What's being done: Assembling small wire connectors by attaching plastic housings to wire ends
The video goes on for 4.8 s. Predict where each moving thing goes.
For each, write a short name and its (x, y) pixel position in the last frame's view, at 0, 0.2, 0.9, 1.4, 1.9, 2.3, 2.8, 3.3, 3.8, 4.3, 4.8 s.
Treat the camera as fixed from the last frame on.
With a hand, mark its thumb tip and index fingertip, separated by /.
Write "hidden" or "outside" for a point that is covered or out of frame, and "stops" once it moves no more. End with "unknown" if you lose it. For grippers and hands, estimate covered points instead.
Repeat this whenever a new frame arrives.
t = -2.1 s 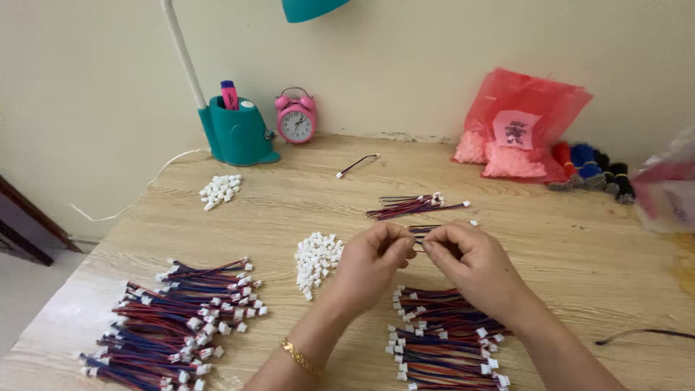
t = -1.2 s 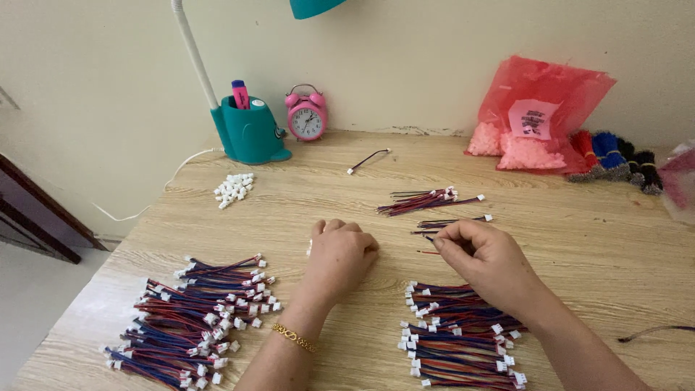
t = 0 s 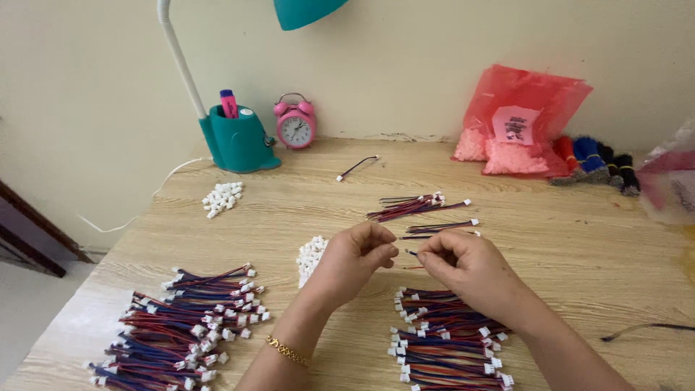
left hand: (394, 251)/(392, 244) (405, 257)/(402, 246) (410, 256)/(412, 251) (404, 253)/(410, 244) (405, 255)/(412, 246) (406, 255)/(410, 247) (411, 254)/(412, 256) (413, 255)/(412, 254) (412, 254)/(413, 255) (410, 250)/(412, 251) (404, 250)/(409, 248)

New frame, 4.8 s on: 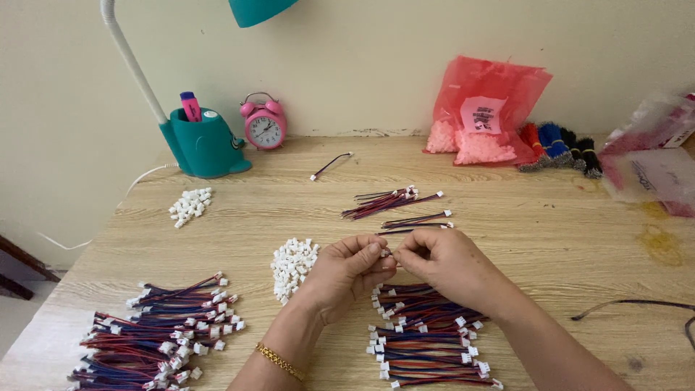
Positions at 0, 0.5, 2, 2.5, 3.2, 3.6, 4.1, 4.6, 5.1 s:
left hand: (378, 246)/(383, 245) (378, 245)/(383, 240) (388, 255)/(386, 242) (383, 250)/(382, 238) (371, 239)/(372, 230) (375, 243)/(377, 234) stops

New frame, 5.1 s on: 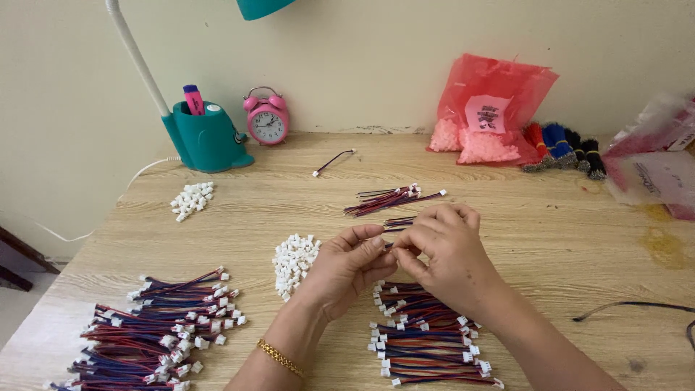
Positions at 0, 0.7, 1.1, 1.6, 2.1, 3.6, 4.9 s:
red, blue and black wire lead: (391, 247) (419, 263) (428, 277) hidden hidden hidden hidden
red, blue and black wire lead: (415, 228) (415, 228) (412, 228) (413, 226) (404, 242) (399, 253) (413, 250)
left hand: (380, 240)/(381, 231) (391, 253)/(397, 251) (426, 284)/(421, 272) (421, 281)/(422, 261) (413, 260)/(405, 228) (393, 253)/(395, 251) (403, 250)/(404, 247)
right hand: (395, 247)/(400, 251) (478, 200)/(470, 198) (445, 228)/(449, 223) (448, 233)/(446, 233) (426, 245)/(420, 240) (405, 249)/(405, 258) (422, 252)/(416, 260)

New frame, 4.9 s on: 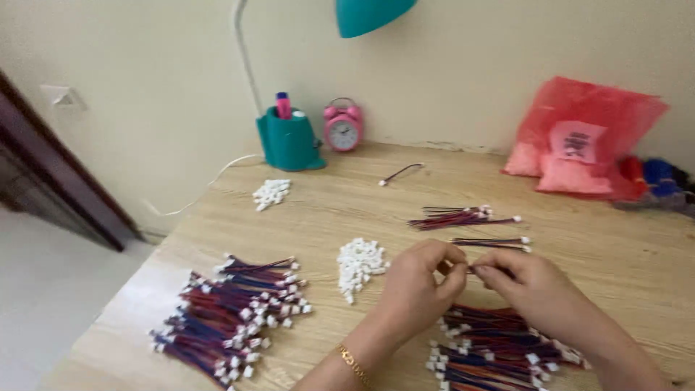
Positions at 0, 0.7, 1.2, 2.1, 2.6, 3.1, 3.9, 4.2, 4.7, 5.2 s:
red, blue and black wire lead: (469, 268) (450, 263) (444, 271) (451, 266) stops
left hand: (461, 267)/(462, 264) (371, 237)/(365, 241) (379, 257)/(375, 256) (428, 257)/(430, 247) (435, 264)/(436, 244) stops
right hand: (476, 272)/(468, 279) (456, 262)/(458, 274) (449, 273)/(450, 282) (458, 266)/(460, 280) (458, 271)/(455, 277) (457, 270)/(455, 276) (458, 271)/(455, 275) (457, 271)/(457, 277) (462, 272)/(464, 283) (460, 271)/(462, 283)

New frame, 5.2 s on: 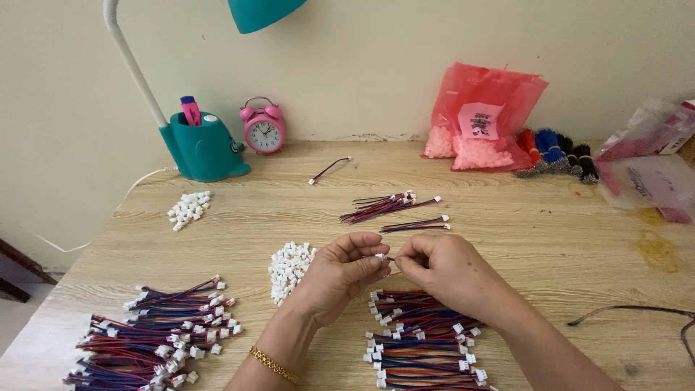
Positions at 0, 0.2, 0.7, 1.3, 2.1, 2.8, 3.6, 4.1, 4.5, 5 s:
left hand: (378, 262)/(376, 242) (380, 263)/(378, 242) (384, 266)/(382, 246) (380, 258)/(382, 244) (380, 256)/(378, 240) (375, 249)/(373, 236) stops
right hand: (400, 261)/(403, 271) (400, 261)/(403, 273) (402, 263)/(406, 273) (405, 266)/(405, 274) (398, 259)/(398, 269) (388, 265)/(387, 265) (397, 257)/(404, 261) (399, 257)/(406, 262) (398, 258)/(402, 260) (397, 254)/(399, 258)

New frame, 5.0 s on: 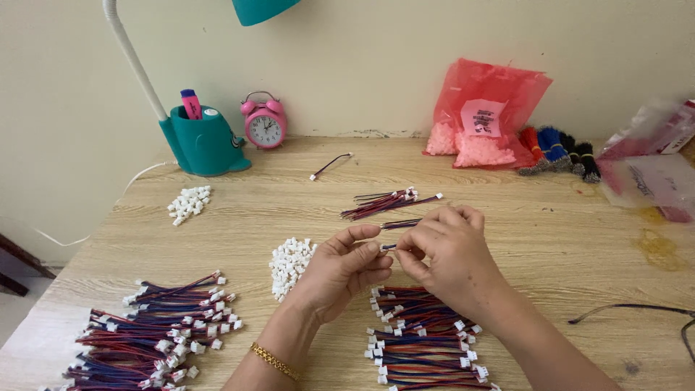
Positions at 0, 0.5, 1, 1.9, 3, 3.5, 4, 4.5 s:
red, blue and black wire lead: (392, 248) (392, 253) (422, 274) (411, 280) stops
red, blue and black wire lead: (403, 226) (403, 226) (403, 226) (413, 218) (391, 245) (381, 258) (387, 254) (393, 247)
left hand: (375, 246)/(378, 232) (380, 250)/(383, 239) (389, 267)/(394, 271) (366, 234)/(370, 221) (370, 251)/(372, 261) (376, 261)/(378, 260) (385, 255)/(387, 252) (383, 252)/(383, 256)
right hand: (400, 250)/(402, 254) (396, 261)/(403, 260) (453, 220)/(452, 214) (436, 220)/(434, 212) (425, 233)/(425, 241) (409, 254)/(395, 242) (397, 254)/(402, 263) (399, 246)/(407, 260)

